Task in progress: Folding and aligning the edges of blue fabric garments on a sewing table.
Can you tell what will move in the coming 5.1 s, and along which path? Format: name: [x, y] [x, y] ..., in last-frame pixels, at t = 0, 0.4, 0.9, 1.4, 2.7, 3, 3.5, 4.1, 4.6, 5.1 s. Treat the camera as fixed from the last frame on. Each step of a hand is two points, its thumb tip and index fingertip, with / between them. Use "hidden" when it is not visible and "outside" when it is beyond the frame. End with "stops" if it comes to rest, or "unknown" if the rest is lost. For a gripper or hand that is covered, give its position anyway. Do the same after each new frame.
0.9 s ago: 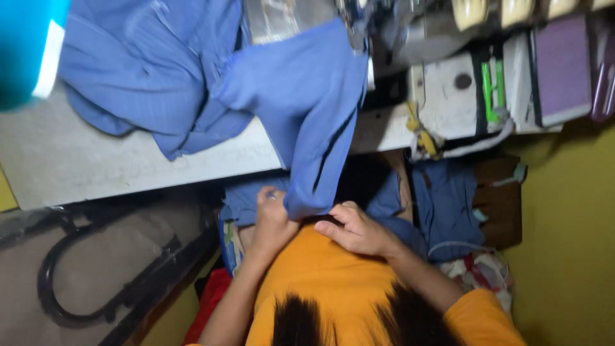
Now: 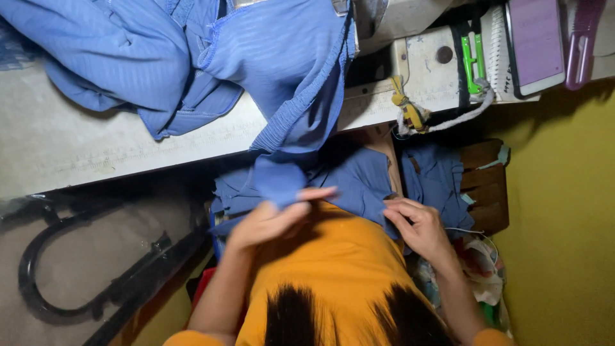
blue garment with gathered panel: [288, 72] [288, 72] [288, 72] [288, 72] [290, 75] [305, 93] [285, 66] [298, 82] [286, 64] [291, 86]
long blue fabric strip: [341, 187] [345, 206] [360, 196] [317, 159] [404, 188] [374, 153] [306, 74] outside outside outside
left hand: [307, 203]/[321, 205] [259, 129]/[284, 150] [170, 124]/[213, 127] [328, 192]/[360, 109] [268, 159]/[264, 158] [373, 241]/[381, 229] outside outside [273, 123]/[252, 131] [248, 100]/[272, 120]
right hand: [384, 212]/[381, 215] [427, 248]/[420, 240] [536, 230]/[538, 222] [370, 188]/[406, 178] [405, 184]/[413, 175] [306, 68]/[266, 27] outside [169, 174]/[179, 151] [305, 153]/[304, 147] [322, 124]/[331, 125]

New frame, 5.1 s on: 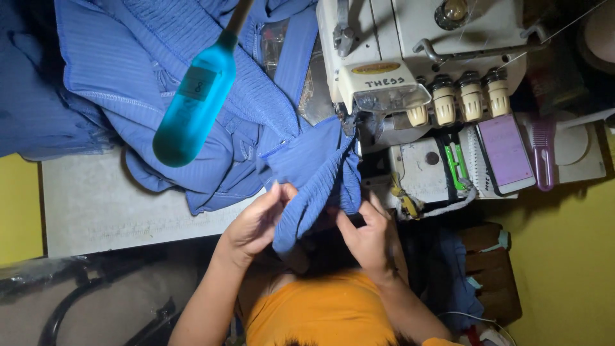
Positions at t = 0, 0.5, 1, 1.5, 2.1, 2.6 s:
blue garment with gathered panel: [312, 178] [310, 188] [301, 168] [305, 178] [318, 192] [317, 187]
left hand: [279, 188]/[296, 203] [342, 276]/[368, 279] [295, 237]/[276, 225] [236, 258]/[228, 253] [330, 296]/[346, 282] [355, 299]/[356, 272]
right hand: [335, 208]/[343, 209] [289, 240]/[302, 232] [326, 256]/[319, 246] [325, 256]/[336, 265] [339, 290]/[339, 263] [359, 268]/[350, 267]

